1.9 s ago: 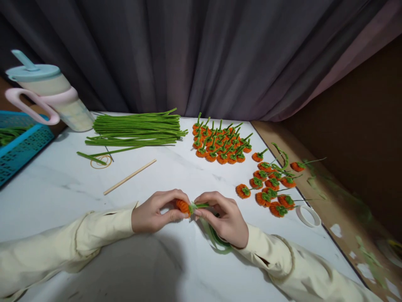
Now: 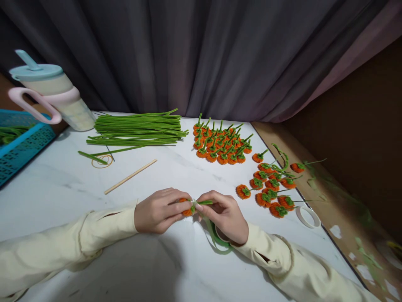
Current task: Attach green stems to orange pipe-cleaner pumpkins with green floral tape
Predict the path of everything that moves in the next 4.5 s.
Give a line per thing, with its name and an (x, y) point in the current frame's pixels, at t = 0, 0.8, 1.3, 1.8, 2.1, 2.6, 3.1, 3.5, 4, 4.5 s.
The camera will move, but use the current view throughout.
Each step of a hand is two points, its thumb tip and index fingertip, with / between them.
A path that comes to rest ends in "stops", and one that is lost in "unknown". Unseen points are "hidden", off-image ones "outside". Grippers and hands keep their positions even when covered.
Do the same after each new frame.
left hand: (184, 213)/(195, 208) (184, 211)/(195, 207) (180, 207)/(194, 208) (180, 207)/(194, 209) (182, 210)/(195, 205) (187, 208)/(190, 208) (192, 205)/(189, 204) stops
right hand: (196, 206)/(198, 207) (196, 208)/(197, 208) (198, 209)/(198, 202) (196, 207)/(195, 207) (196, 205)/(196, 207) (196, 208)/(195, 209) (196, 211)/(196, 210) (198, 212)/(196, 209) (197, 210)/(201, 212) (201, 213)/(197, 218)

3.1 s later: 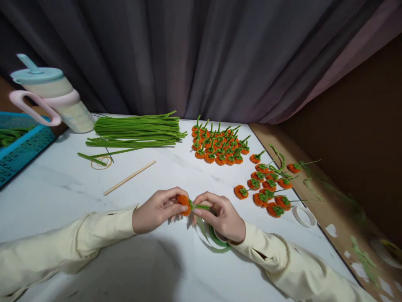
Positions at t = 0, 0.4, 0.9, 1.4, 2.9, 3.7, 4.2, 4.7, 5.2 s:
green floral tape roll: (218, 237) (219, 237) (219, 237) (213, 232) (211, 229) (213, 234) (216, 235) (219, 236) (221, 237)
left hand: (190, 205)/(187, 205) (190, 203)/(188, 203) (191, 203)/(189, 204) (191, 203)/(187, 207) (191, 204)/(187, 207) (191, 205)/(188, 208) (191, 204)/(187, 208) (190, 196)/(191, 195) (189, 210)/(194, 206)
right hand: (194, 211)/(194, 210) (196, 212)/(194, 209) (195, 210)/(199, 212) (199, 213)/(195, 218) (197, 213)/(195, 212) (197, 212)/(193, 214) (203, 214)/(192, 214) (195, 206)/(196, 211) (195, 209)/(198, 210)

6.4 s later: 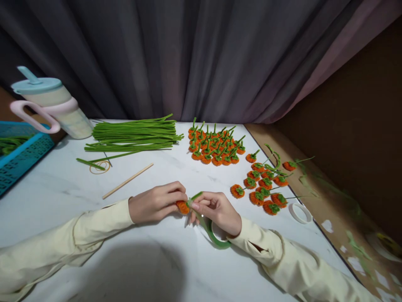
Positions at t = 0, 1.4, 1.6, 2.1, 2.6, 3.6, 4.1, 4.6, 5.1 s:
left hand: (181, 204)/(189, 205) (179, 208)/(196, 209) (179, 209)/(196, 209) (180, 210)/(191, 210) (187, 203)/(191, 199) (187, 201)/(195, 195) (186, 199)/(195, 194) (181, 210)/(193, 210) (178, 211)/(191, 212)
right hand: (192, 205)/(192, 211) (192, 206)/(194, 211) (192, 205)/(194, 210) (191, 208)/(192, 208) (193, 200)/(196, 201) (193, 202)/(197, 201) (193, 202)/(195, 203) (193, 204)/(197, 207) (192, 205)/(193, 209)

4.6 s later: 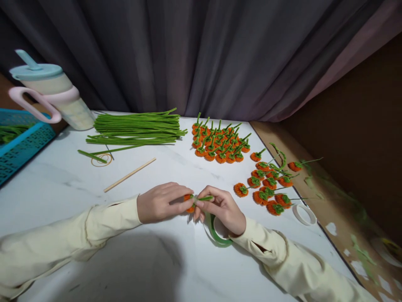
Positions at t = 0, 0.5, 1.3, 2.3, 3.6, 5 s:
orange pipe-cleaner pumpkin with green stem: (191, 202) (190, 207) (188, 213) (188, 219) (188, 215) (189, 214)
left hand: (184, 207)/(196, 207) (181, 208)/(194, 210) (181, 209)/(194, 211) (183, 214)/(193, 218) (189, 213)/(189, 216) (191, 215)/(188, 214)
right hand: (197, 202)/(201, 205) (196, 203)/(196, 206) (196, 208)/(196, 198) (195, 217)/(194, 214) (199, 220)/(196, 215) (199, 217)/(197, 215)

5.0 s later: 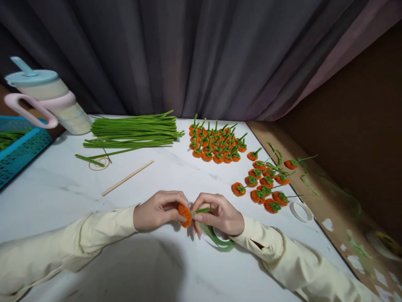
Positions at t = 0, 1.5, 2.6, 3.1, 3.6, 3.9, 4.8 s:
orange pipe-cleaner pumpkin with green stem: (187, 215) (185, 203) (184, 209) (179, 210) (183, 202) (181, 208) (181, 205)
green floral tape roll: (220, 235) (220, 233) (217, 237) (230, 217) (217, 234) (216, 235) (220, 236)
left hand: (189, 216)/(186, 215) (182, 201)/(188, 190) (190, 199)/(186, 206) (187, 205)/(181, 211) (187, 206)/(190, 200) (181, 211)/(185, 214) (179, 211)/(183, 212)
right hand: (196, 217)/(195, 215) (197, 206)/(198, 206) (193, 210)/(193, 212) (196, 223)/(184, 217) (192, 211)/(192, 216) (193, 213)/(192, 217) (192, 210)/(188, 212)

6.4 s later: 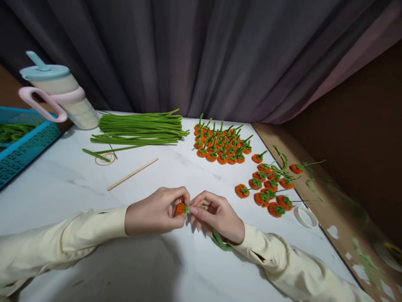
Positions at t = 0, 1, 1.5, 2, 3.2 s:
left hand: (182, 215)/(186, 210) (182, 213)/(186, 217) (185, 211)/(186, 210) (189, 203)/(188, 203) (190, 208)/(189, 207)
right hand: (190, 209)/(193, 208) (192, 219)/(194, 206) (201, 215)/(195, 206) (192, 206)/(189, 213) (195, 217)/(190, 218)

